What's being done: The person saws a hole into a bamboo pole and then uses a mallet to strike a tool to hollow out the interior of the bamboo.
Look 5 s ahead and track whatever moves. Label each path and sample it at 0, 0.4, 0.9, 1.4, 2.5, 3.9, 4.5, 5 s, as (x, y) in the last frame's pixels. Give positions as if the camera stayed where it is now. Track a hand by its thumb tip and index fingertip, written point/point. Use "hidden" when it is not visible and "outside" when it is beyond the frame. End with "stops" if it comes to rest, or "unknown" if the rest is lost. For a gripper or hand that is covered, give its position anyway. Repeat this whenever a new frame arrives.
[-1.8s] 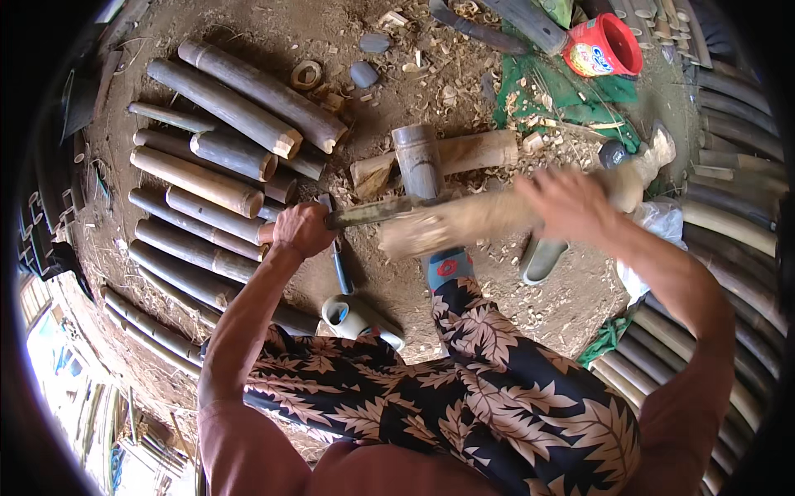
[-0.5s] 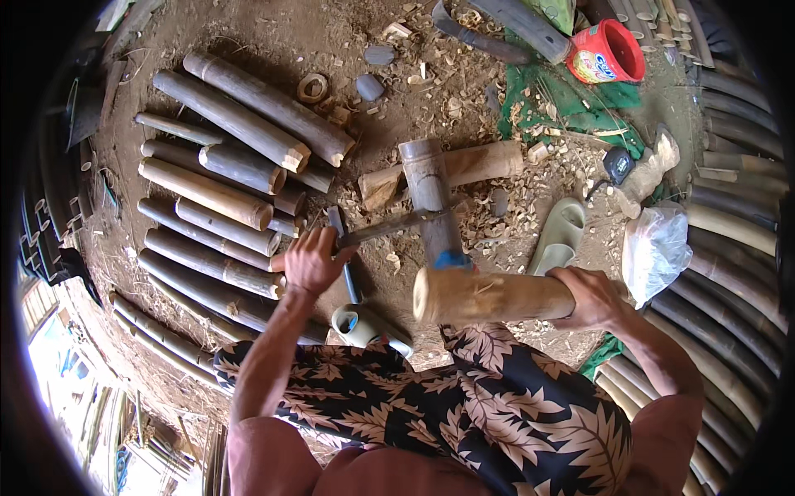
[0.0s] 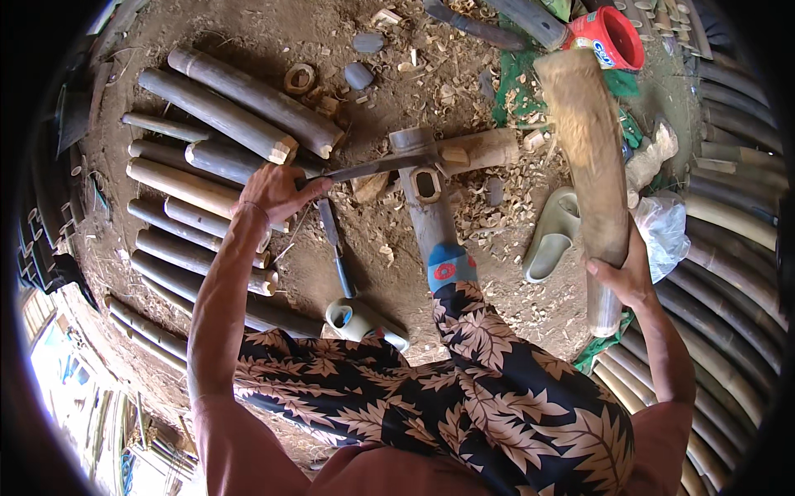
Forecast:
machete with wooden handle: (338, 176) (336, 178) (333, 180) (339, 182) (342, 232) (192, 159) stops
wooden log mallet: (596, 180) (568, 139) (536, 109) (460, 151) (471, 136) (474, 237) stops
curved carving knife with dark handle: (472, 26) (472, 26) (472, 26) (472, 26) (472, 26) (463, 21) (645, 69) (619, 110)
left hand: (332, 184)/(299, 194) (330, 187)/(297, 198) (331, 189)/(295, 203) (331, 194)/(299, 206) (331, 246)/(324, 228) (222, 179)/(191, 186) (438, 296)/(434, 284) (510, 265)/(513, 247)
right hand: (592, 263)/(600, 208) (570, 233)/(578, 168) (499, 183)/(537, 113) (498, 203)/(503, 146) (519, 211)/(527, 141) (486, 48)/(478, 19) (638, 46)/(630, 53) (605, 153)/(594, 127)

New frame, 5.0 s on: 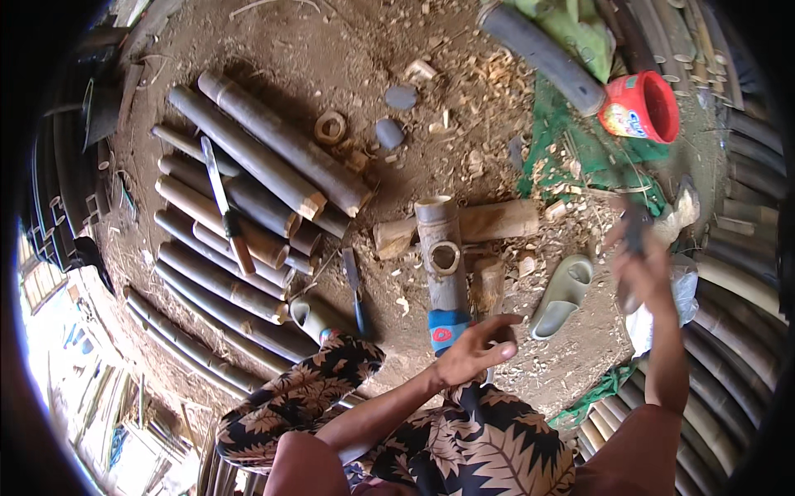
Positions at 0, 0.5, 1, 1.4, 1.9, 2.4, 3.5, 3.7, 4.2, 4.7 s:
curved carving knife with dark handle: (635, 248) (527, 259) (463, 298) (486, 230) (462, 306) (446, 263) (410, 314) (456, 308) (399, 283) (411, 270)
left hand: (510, 348)/(519, 324) (482, 277)/(505, 263) (469, 305)/(464, 306) (443, 259)/(453, 267) (462, 369)/(451, 329) (411, 267)/(407, 261) (382, 333)/(384, 320) (451, 351)/(439, 322) (382, 298)/(376, 287) (381, 274)/(378, 272)
right hand: (620, 255)/(616, 224) (519, 299)/(508, 272) (465, 324)/(469, 301) (471, 273)/(474, 266) (455, 299)/(454, 306) (454, 250)/(434, 249) (430, 299)/(418, 307) (450, 295)/(447, 306) (415, 267)/(401, 271) (441, 267)/(418, 265)

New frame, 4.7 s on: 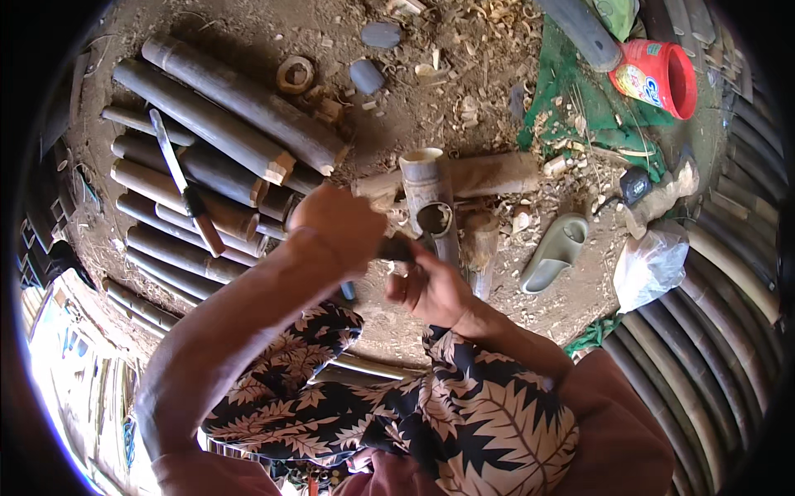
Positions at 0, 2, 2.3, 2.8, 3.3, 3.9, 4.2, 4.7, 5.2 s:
curved carving knife with dark handle: (393, 248) (476, 241) (474, 163) (503, 202) (481, 266) (464, 238) (487, 174) (444, 281) (392, 238)
left hand: (359, 252)/(355, 249) (472, 224)/(478, 251) (423, 217)/(431, 228) (422, 225)/(443, 221) (463, 251)/(482, 257) (467, 235)/(475, 255) (423, 218)/(446, 230) (432, 327)/(420, 292) (364, 254)/(360, 241)
right hand: (425, 236)/(398, 235) (484, 255)/(478, 233) (453, 228)/(456, 226) (458, 230)/(467, 231) (489, 270)/(484, 249) (478, 256)/(475, 232) (458, 232)/(462, 222) (439, 269)/(436, 277) (426, 220)/(402, 224)

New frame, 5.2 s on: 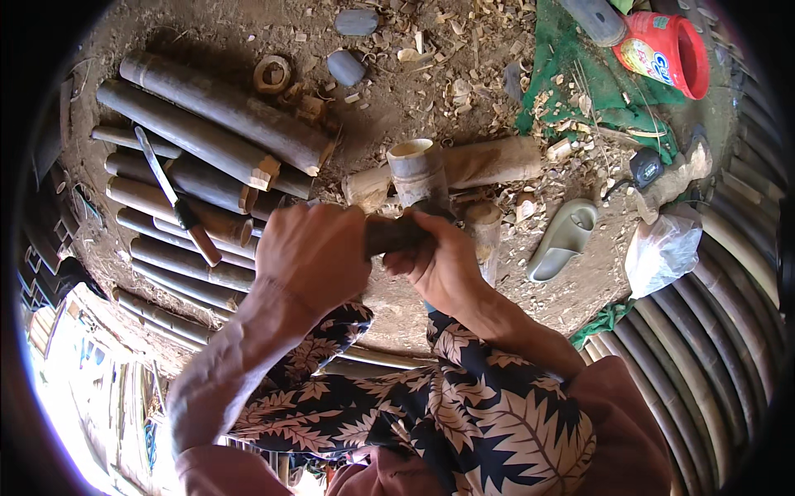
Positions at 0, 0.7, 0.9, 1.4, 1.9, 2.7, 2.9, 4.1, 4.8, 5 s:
curved carving knife with dark handle: (388, 233) (404, 282) (434, 274) (388, 255) (394, 190) (455, 262) (496, 268) (441, 261) (470, 144) (512, 254)
left hand: (357, 252)/(353, 237) (385, 305)/(381, 287) (433, 306)/(420, 287) (382, 281)/(369, 266) (392, 210)/(389, 213) (467, 303)/(443, 282) (495, 317)/(476, 277) (440, 253)/(442, 247) (402, 210)/(431, 221) (496, 288)/(490, 257)
right hand: (424, 213)/(398, 218) (412, 263)/(409, 275) (428, 252)/(428, 265) (381, 253)/(382, 249) (446, 203)/(420, 203) (443, 248)/(443, 263) (470, 284)/(471, 274) (441, 278)/(441, 249) (439, 209)/(443, 198) (475, 240)/(486, 239)

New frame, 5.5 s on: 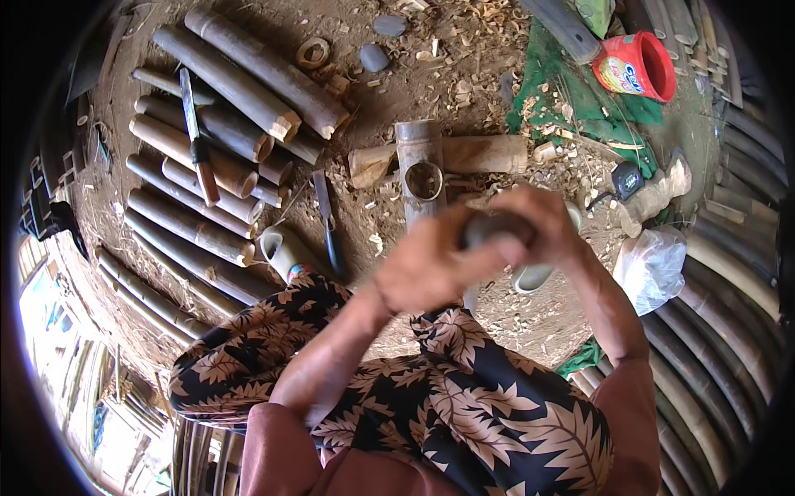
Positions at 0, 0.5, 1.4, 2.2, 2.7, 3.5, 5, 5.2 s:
curved carving knife with dark handle: (497, 231) (461, 156) (508, 164) (460, 256) (449, 265) (435, 241) (530, 204) (493, 193)
left hand: (492, 248)/(476, 228) (445, 218)/(414, 204) (442, 212)/(423, 193) (451, 201)/(429, 190) (431, 214)/(422, 190) (434, 198)/(421, 189) (542, 274)/(511, 248) (525, 288)/(508, 266)
right hand: (495, 229)/(496, 192) (447, 167)/(454, 146) (504, 160)/(507, 160) (454, 278)/(451, 273) (448, 292)/(441, 284) (436, 266)/(435, 264) (563, 202)/(578, 163) (501, 233)/(495, 189)

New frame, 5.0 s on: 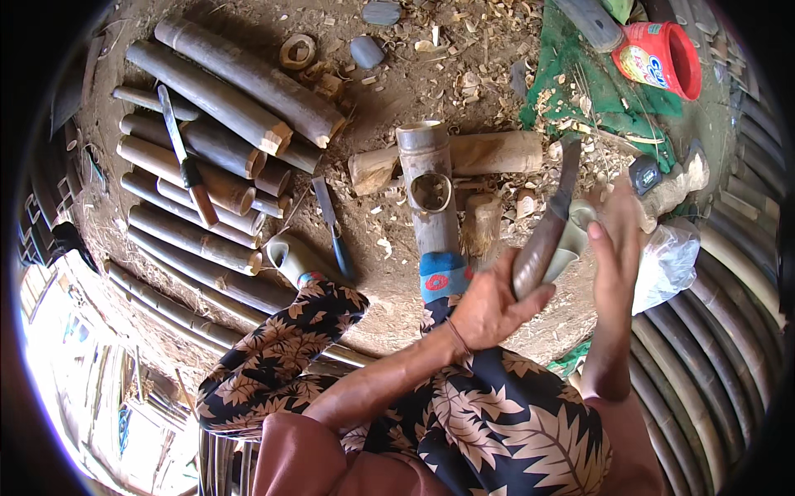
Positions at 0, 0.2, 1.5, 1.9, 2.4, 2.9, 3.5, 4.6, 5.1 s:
curved carving knife with dark handle: (549, 227) (510, 225) (475, 215) (481, 128) (532, 104) (549, 123) stops
gray bamboo pole with tapered end: (209, 95) (209, 95) (209, 95) (209, 95) (182, 96) (205, 240) hidden (206, 130) (223, 121)
short bamboo tube with side hole: (430, 190) (430, 190) (430, 190) (430, 190) (430, 190) (430, 190) (430, 190) (430, 190) (430, 173)
left hand: (555, 300)/(525, 263) (537, 315)/(521, 278) (474, 202)/(482, 234) (421, 178)/(457, 193) (302, 115)/(307, 131) (323, 286)/(346, 269) unknown
right hand: (584, 224)/(603, 181) (516, 253)/(512, 202) (492, 229)/(485, 205) (467, 188)/(472, 174) (546, 130)/(547, 92) (315, 262)/(321, 235) (450, 216)/(450, 171) (315, 207)/(320, 154) (491, 285)/(500, 271)

